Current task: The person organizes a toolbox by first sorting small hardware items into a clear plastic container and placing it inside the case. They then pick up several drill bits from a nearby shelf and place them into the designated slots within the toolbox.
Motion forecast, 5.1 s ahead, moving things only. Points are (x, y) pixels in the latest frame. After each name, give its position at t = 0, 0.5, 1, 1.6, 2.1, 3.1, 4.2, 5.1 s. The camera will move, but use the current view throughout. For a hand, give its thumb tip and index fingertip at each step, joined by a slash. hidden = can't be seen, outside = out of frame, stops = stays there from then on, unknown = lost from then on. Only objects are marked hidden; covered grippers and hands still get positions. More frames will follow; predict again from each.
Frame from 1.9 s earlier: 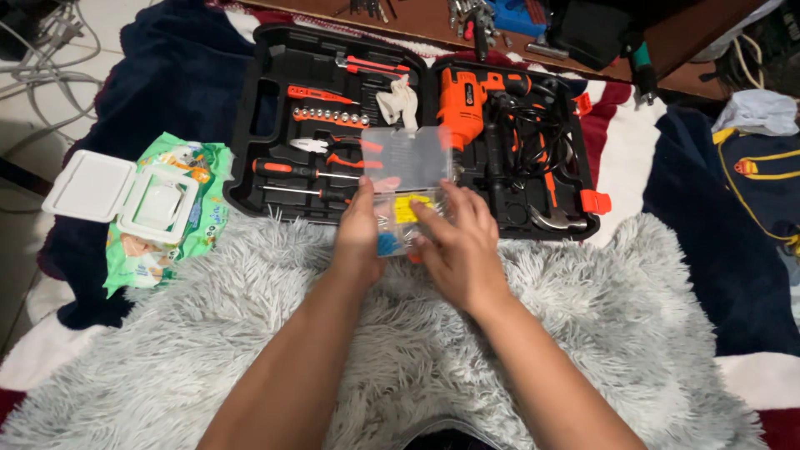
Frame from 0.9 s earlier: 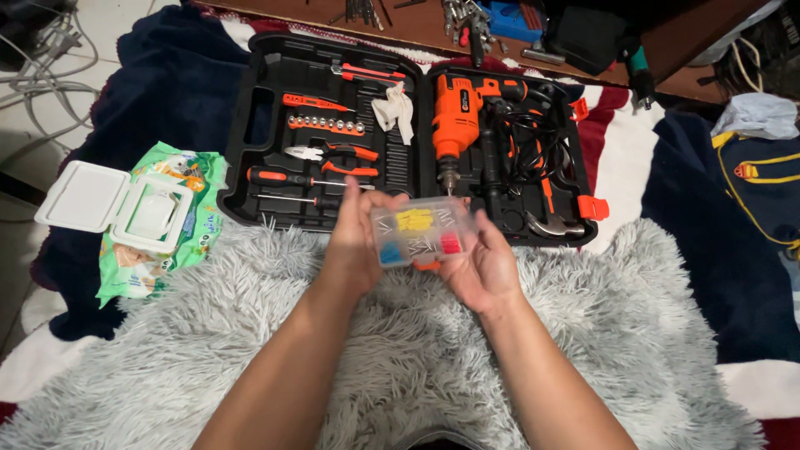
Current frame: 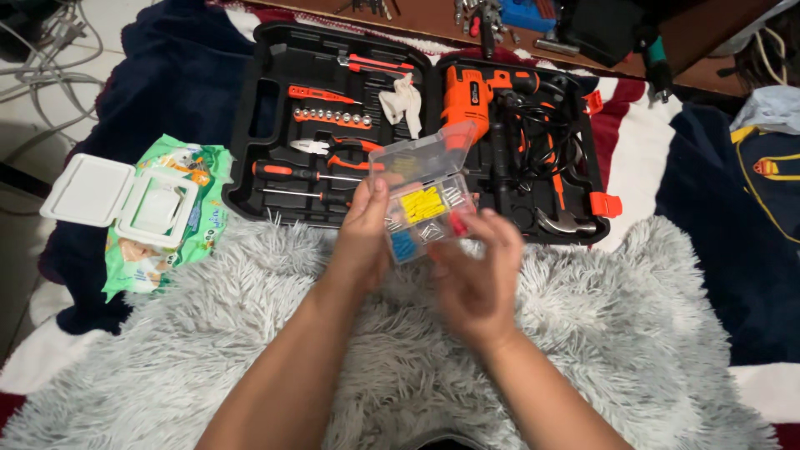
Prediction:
clear plastic hardware container: (424, 216) (420, 215) (427, 222) (437, 224) (437, 221) (422, 216) (294, 73) (289, 83)
left hand: (377, 180)/(398, 177) (371, 179)/(393, 177) (370, 179)/(393, 181) (416, 212)/(406, 195) (427, 226)/(423, 205) (413, 221)/(405, 199) (283, 83)/(266, 62) (283, 111)/(269, 66)
right hand: (443, 263)/(437, 243) (408, 280)/(402, 249) (481, 228)/(481, 200) (472, 222)/(460, 199) (467, 224)/(464, 193) (424, 250)/(468, 182) (296, 103)/(326, 58) (293, 95)/(301, 48)

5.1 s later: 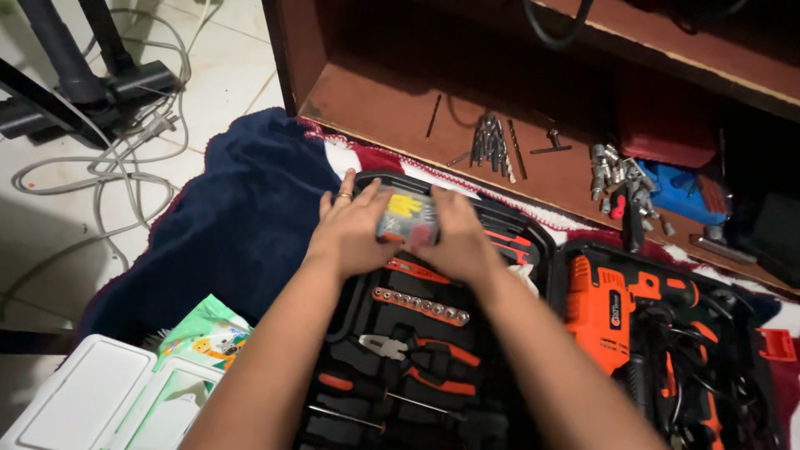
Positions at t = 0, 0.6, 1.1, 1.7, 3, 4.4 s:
clear plastic hardware container: (408, 219) (401, 214) (400, 211) (394, 211) (393, 211) (398, 214)
left hand: (394, 250)/(387, 193) (390, 222)/(383, 190) (359, 200)/(318, 166) (347, 184)/(354, 202) (376, 209)/(367, 185) (378, 207)/(369, 183)
right hand: (411, 234)/(432, 183) (391, 256)/(427, 197) (385, 258)/(418, 202) (384, 242)/(399, 191) (394, 241)/(412, 193) (405, 247)/(414, 197)

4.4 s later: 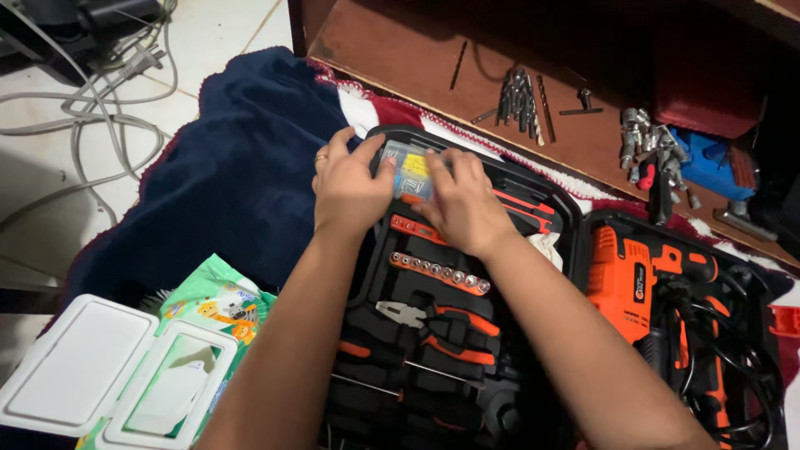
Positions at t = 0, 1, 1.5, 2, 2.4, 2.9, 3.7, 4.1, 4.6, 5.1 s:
clear plastic hardware container: (414, 174) (412, 171) (413, 171) (438, 144) (417, 168) (405, 166) (422, 176) stops
left hand: (393, 164)/(382, 137) (359, 154)/(369, 135) (365, 151)/(373, 137) (390, 150)/(382, 138) (389, 165)/(383, 150) (388, 180)/(388, 165) (423, 206)/(391, 150) (426, 199)/(389, 132) (423, 185)/(382, 134) (422, 184)/(378, 135)
right hand: (418, 211)/(431, 155) (404, 205)/(419, 145) (411, 202)/(419, 141) (432, 179)/(457, 108) (413, 200)/(412, 143) (404, 192)/(409, 144) (445, 207)/(463, 119) (437, 207)/(488, 124) (505, 133)/(539, 92) (496, 113)/(551, 91)

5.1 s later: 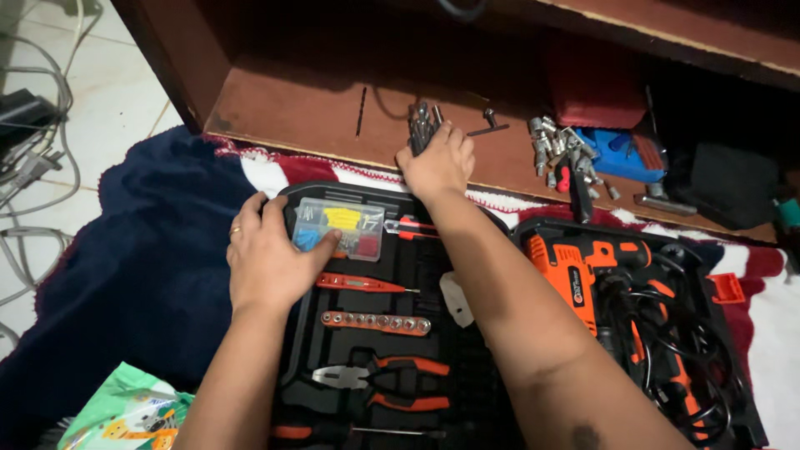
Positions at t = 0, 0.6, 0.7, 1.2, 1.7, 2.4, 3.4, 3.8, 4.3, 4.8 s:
bunch of metal drill bits: (425, 125) (422, 122) (422, 121) (436, 120) (483, 139) outside outside outside outside outside
crumpled white wipe: (458, 297) (458, 297) (458, 297) (458, 297) (458, 297) (458, 297) (404, 242) (448, 284) (482, 360) outside
left hand: (333, 239)/(281, 200) (334, 241)/(282, 199) (333, 242)/(283, 199) (332, 238)/(279, 200) (324, 218)/(278, 192) outside (359, 401)/outside (342, 408)/outside (331, 403)/outside (333, 396)/(372, 428)
right hand: (404, 152)/(451, 123) (432, 143)/(444, 136) (433, 144)/(445, 139) (438, 137)/(446, 144) (476, 149)/(475, 167) outside (412, 250)/(406, 239) (458, 295)/(450, 284) (477, 340)/(463, 335) outside/(507, 439)

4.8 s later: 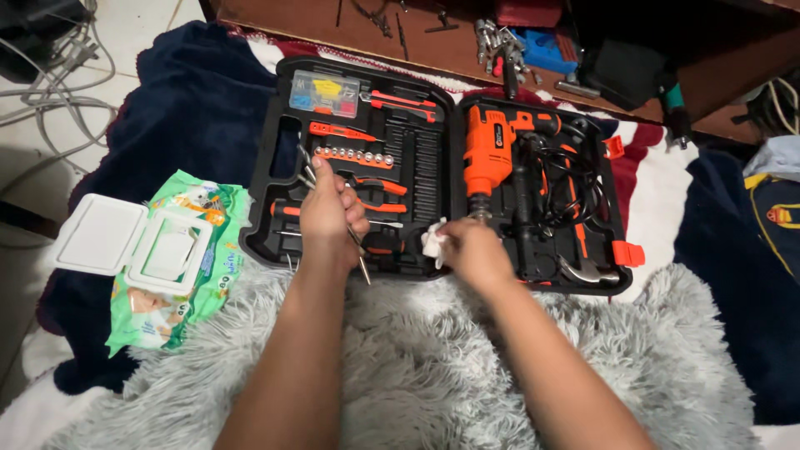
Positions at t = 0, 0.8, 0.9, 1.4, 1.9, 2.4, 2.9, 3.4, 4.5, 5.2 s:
bunch of metal drill bits: (331, 204) (334, 206) (333, 202) (340, 212) (347, 258) (354, 257) (376, 200) (386, 204) (395, 204) (393, 211)
crumpled white wipe: (435, 243) (436, 258) (441, 262) (436, 242) (450, 243) (466, 245) (483, 246) (532, 267) stops
left hand: (311, 157)/(339, 186) (319, 154)/(341, 185) (321, 155)/(342, 187) (342, 161)/(351, 201) (390, 250)/(367, 248) (389, 256)/(369, 249) (382, 169)/(385, 210) (350, 158)/(380, 178) (355, 165)/(390, 174) (356, 178)/(395, 179)
right hand: (449, 244)/(443, 235) (439, 247)/(433, 251) (451, 249)/(447, 254) (417, 262)/(442, 249) (411, 265)/(432, 244) (398, 264)/(419, 249) (458, 246)/(478, 236) (422, 272)/(409, 273) (415, 238)/(422, 228) (426, 238)/(427, 217)

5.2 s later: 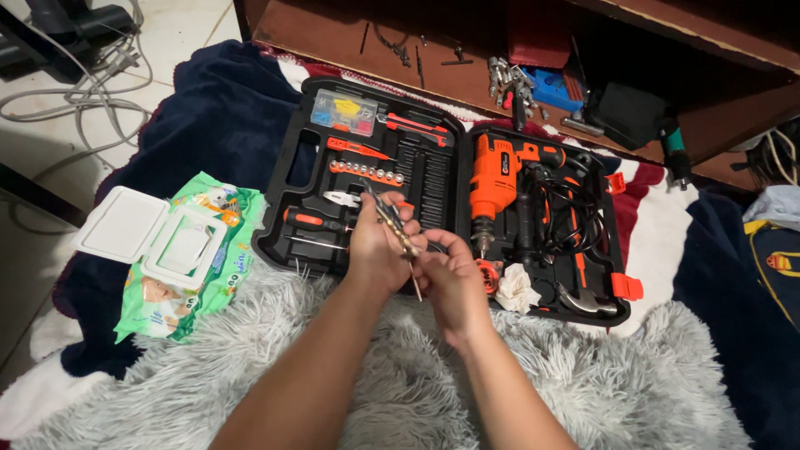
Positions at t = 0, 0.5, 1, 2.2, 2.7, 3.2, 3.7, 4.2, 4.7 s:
bunch of metal drill bits: (394, 229) (398, 233) (405, 223) (403, 245) (402, 253) (386, 209) (379, 161) (387, 173) (389, 180)
single dark drill bit: (434, 247) (439, 254) (444, 260) hidden hidden (469, 207) (426, 152) (420, 158) (419, 163)
left hand: (362, 195)/(398, 199) (371, 195)/(403, 207) (377, 188)/(408, 184) (378, 207)/(410, 197) (370, 210)/(399, 199) (386, 166)/(393, 188) (398, 147)/(392, 149) (391, 172)/(397, 145) (390, 170)/(394, 156)
right hand: (423, 256)/(425, 236) (423, 266)/(416, 256) (461, 259)/(456, 260) (439, 218)/(437, 220) (472, 275)/(459, 279) (459, 228)/(452, 229) (448, 164)/(450, 161) (445, 168)/(449, 157) (442, 175)/(448, 158)

